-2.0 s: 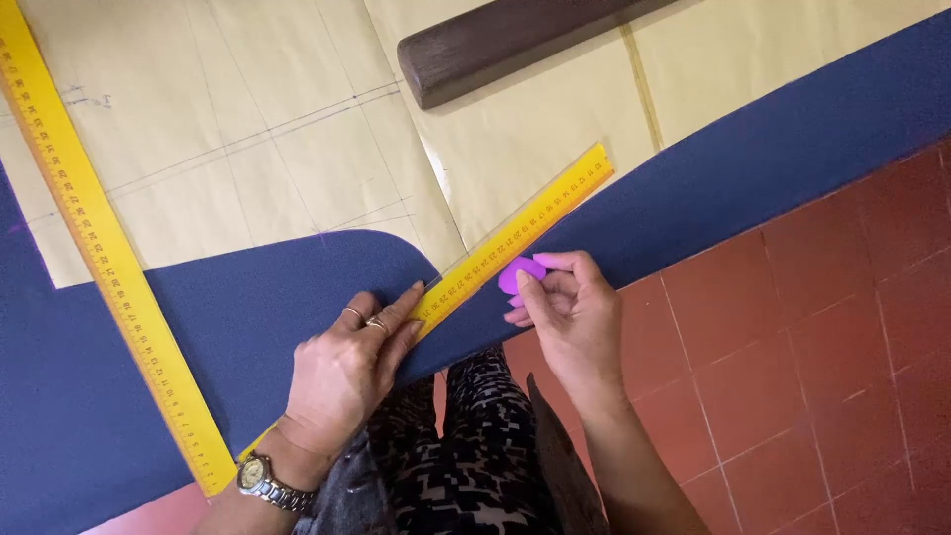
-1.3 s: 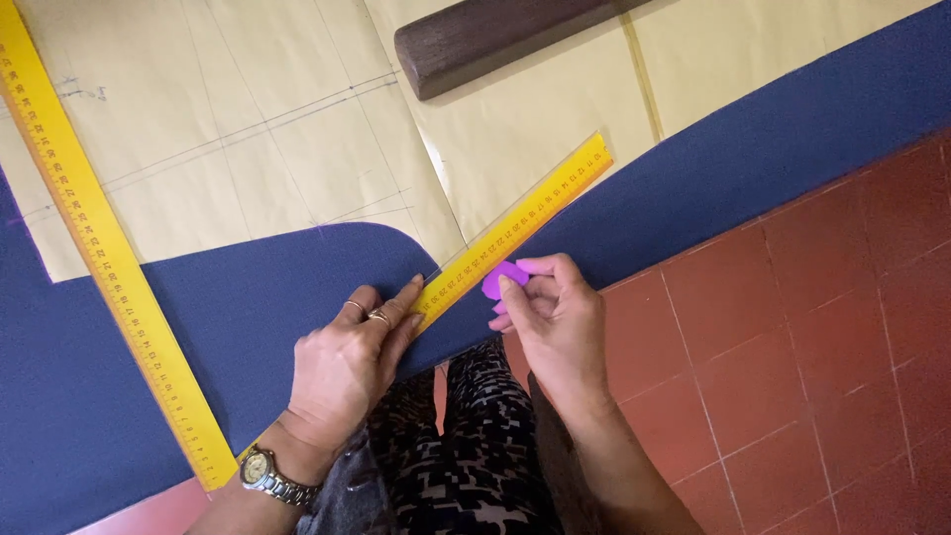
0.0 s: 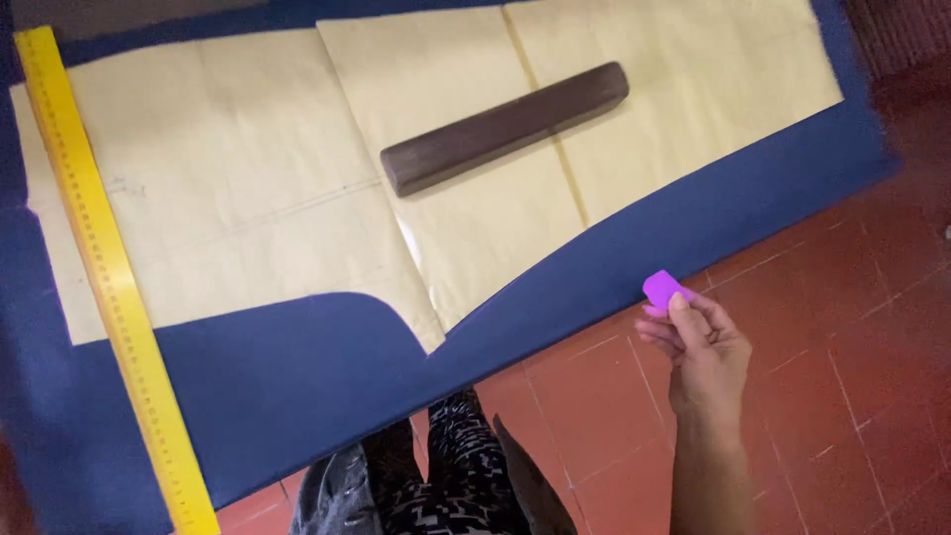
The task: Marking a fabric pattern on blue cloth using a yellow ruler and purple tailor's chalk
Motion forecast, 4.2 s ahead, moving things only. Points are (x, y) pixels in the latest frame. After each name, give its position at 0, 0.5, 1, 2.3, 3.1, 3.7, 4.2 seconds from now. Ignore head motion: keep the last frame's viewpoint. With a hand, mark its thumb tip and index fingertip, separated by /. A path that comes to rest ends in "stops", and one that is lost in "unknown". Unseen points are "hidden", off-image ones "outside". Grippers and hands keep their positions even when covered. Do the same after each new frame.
short yellow ruler: hidden hidden hidden (531, 167) (807, 0) (786, 52) (814, 43)
purple tailor's chalk: (663, 290) (750, 265) (795, 284) (899, 123) (826, 128) (809, 168) (850, 154)
right hand: (679, 298)/(677, 293) (763, 272)/(758, 274) (802, 296)/(808, 296) (907, 127)/(896, 133) (840, 127)/(821, 135) (820, 170)/(812, 176) (859, 157)/(853, 160)

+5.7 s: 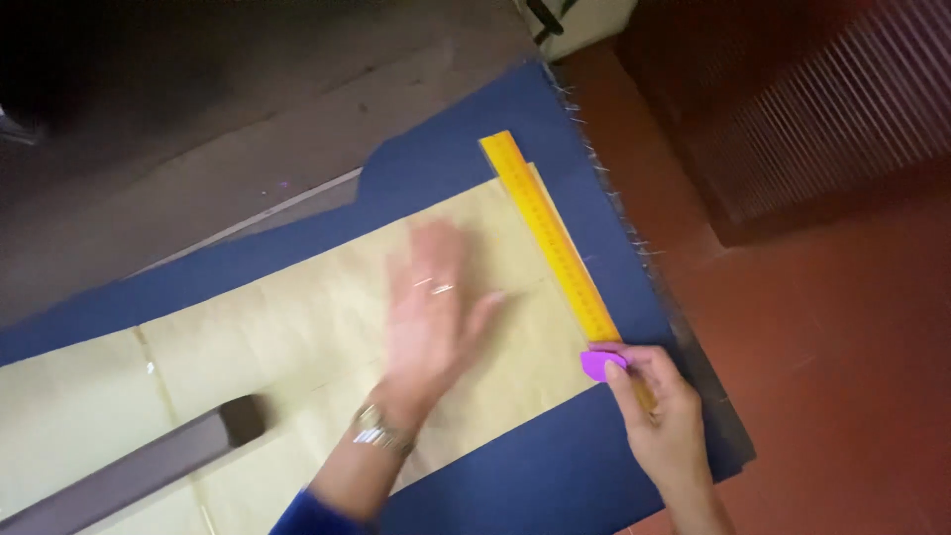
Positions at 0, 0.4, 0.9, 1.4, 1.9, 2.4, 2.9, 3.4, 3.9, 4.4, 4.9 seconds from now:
purple tailor's chalk: (602, 364) (598, 358) (627, 373) (624, 383) (612, 190) (540, 144) (535, 137) (530, 131) (527, 146) (525, 148) (557, 142)
left hand: (497, 298)/(458, 233) (424, 322)/(361, 269) (558, 272)/(515, 222) (566, 264)/(537, 200) (560, 250)/(541, 204) (554, 260)/(541, 186) stops
right hand: (609, 368)/(602, 356) (603, 362)/(602, 351) (633, 382)/(636, 373) (624, 391)/(632, 375) (617, 187)/(625, 184) (536, 142)/(542, 141) (535, 131)/(543, 132) (540, 130)/(532, 124) (532, 147)/(527, 148) (529, 146)/(523, 151) (564, 150)/(564, 138)

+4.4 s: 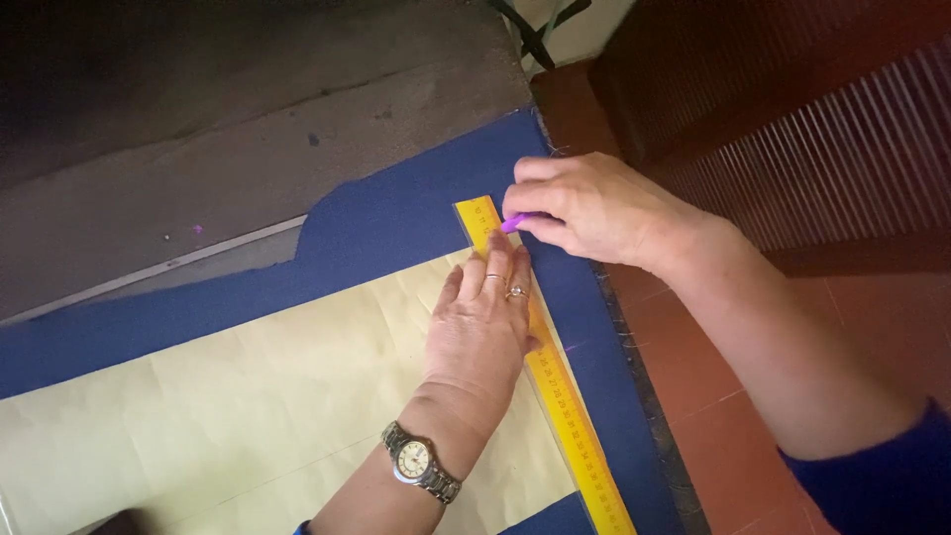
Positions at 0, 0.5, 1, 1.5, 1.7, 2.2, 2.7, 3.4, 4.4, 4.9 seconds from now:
purple tailor's chalk: (517, 221) (557, 223) (540, 236) (540, 240) (541, 248) (554, 259) (556, 274) (569, 295) (585, 329) (583, 328)
left hand: (534, 345)/(522, 253) (531, 340)/(522, 255) (531, 337)/(520, 256) (531, 338)/(521, 259) (530, 335)/(520, 257) (529, 329)/(523, 260) (528, 328)/(524, 262) (545, 372)/(548, 320) (552, 377)/(555, 358) (549, 404)/(558, 362)
right hand: (522, 220)/(514, 224) (564, 233)/(565, 219) (544, 237)/(548, 233) (541, 240)/(544, 239) (541, 247)/(545, 249) (557, 261)/(560, 261) (557, 277)/(561, 278) (570, 299)/(577, 297) (584, 332)/(590, 331) (582, 330)/(590, 331)

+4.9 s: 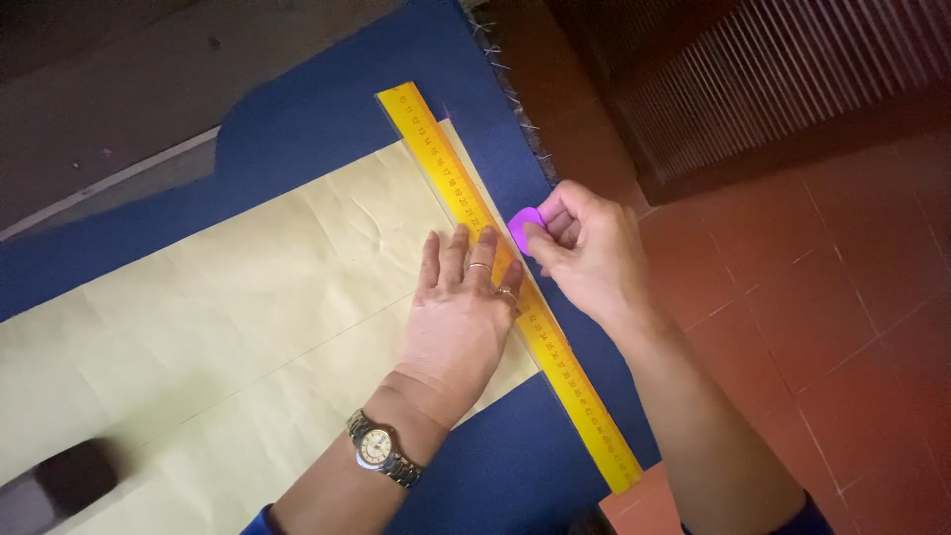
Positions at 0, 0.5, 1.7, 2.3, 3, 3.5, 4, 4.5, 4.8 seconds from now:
purple tailor's chalk: (526, 229) (539, 254) (581, 312) (571, 302) (584, 329) (579, 329) (620, 362) (548, 279) (536, 279)
left hand: (510, 319)/(515, 276) (510, 318)/(513, 279) (526, 334)/(533, 319) (533, 349)/(545, 330) (515, 376)/(544, 355) (516, 382)/(532, 367) (516, 375)/(544, 355) (512, 342)/(519, 317) (472, 342)/(457, 301)
right hand: (525, 231)/(534, 230) (536, 256)/(548, 257) (577, 313)/(586, 316) (567, 303)/(575, 303) (583, 335)/(588, 335) (572, 334)/(579, 332) (621, 367)/(630, 366) (561, 281)/(560, 269) (552, 281)/(552, 273)

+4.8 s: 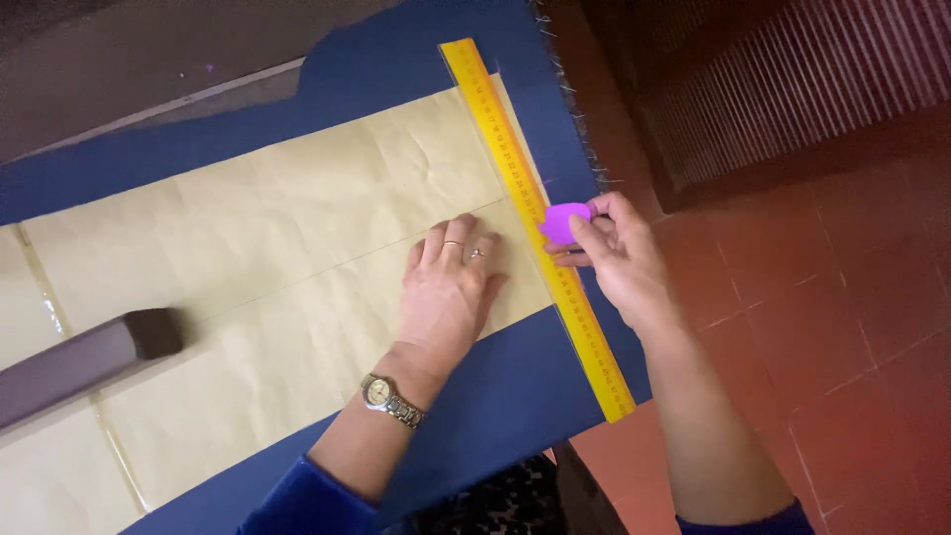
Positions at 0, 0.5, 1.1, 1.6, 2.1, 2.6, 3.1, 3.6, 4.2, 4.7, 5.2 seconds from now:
short yellow ruler: (536, 223) (522, 234) (504, 246) (500, 248) (306, 306) (341, 368) (359, 370) (389, 372) (390, 351) (403, 356) (401, 360)
purple tailor's chalk: (566, 223) (602, 328) (581, 246) (585, 250) (587, 245) (586, 245) (644, 254) (608, 294) (619, 299) (610, 302) (598, 300)
left hand: (499, 283)/(491, 242) (511, 271)/(498, 222) (530, 289)/(494, 223) (513, 289)/(473, 240) (284, 325)/(291, 304) (327, 364)/(343, 341) (470, 326)/(477, 315) (526, 291)/(536, 294) (523, 292)/(528, 298) (533, 291)/(554, 287) (551, 293)/(567, 286)
right hand: (581, 223)/(580, 221) (610, 326)/(607, 323) (588, 237)/(587, 239) (592, 242)/(591, 242) (591, 240)/(592, 245) (589, 238)/(592, 244) (649, 252)/(653, 253) (622, 298)/(618, 305) (633, 303)/(626, 305) (625, 306)/(637, 298) (604, 302)/(619, 291)

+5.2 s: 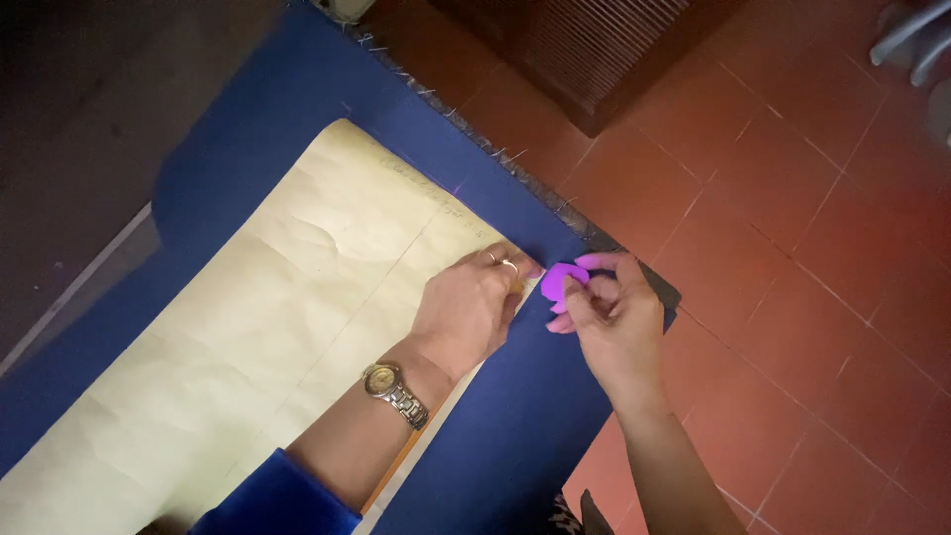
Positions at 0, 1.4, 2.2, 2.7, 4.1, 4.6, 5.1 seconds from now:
short yellow ruler: (412, 443) (410, 435) (408, 424) (413, 423) (386, 478) (389, 478) (391, 467)
purple tailor's chalk: (563, 282) (531, 313) (532, 306) (532, 307) (506, 365) (501, 370) (461, 424)
left hand: (518, 296)/(529, 281) (512, 299)/(534, 270) (491, 313)/(535, 271) (489, 314)/(536, 270) (462, 366)/(493, 339) (461, 367)/(495, 346) (463, 354)/(497, 336)
right hand: (569, 283)/(578, 263) (530, 311)/(540, 300) (536, 301)/(544, 288) (533, 303)/(544, 292) (507, 359)/(515, 345) (501, 366)/(512, 350) (459, 426)/(470, 409)

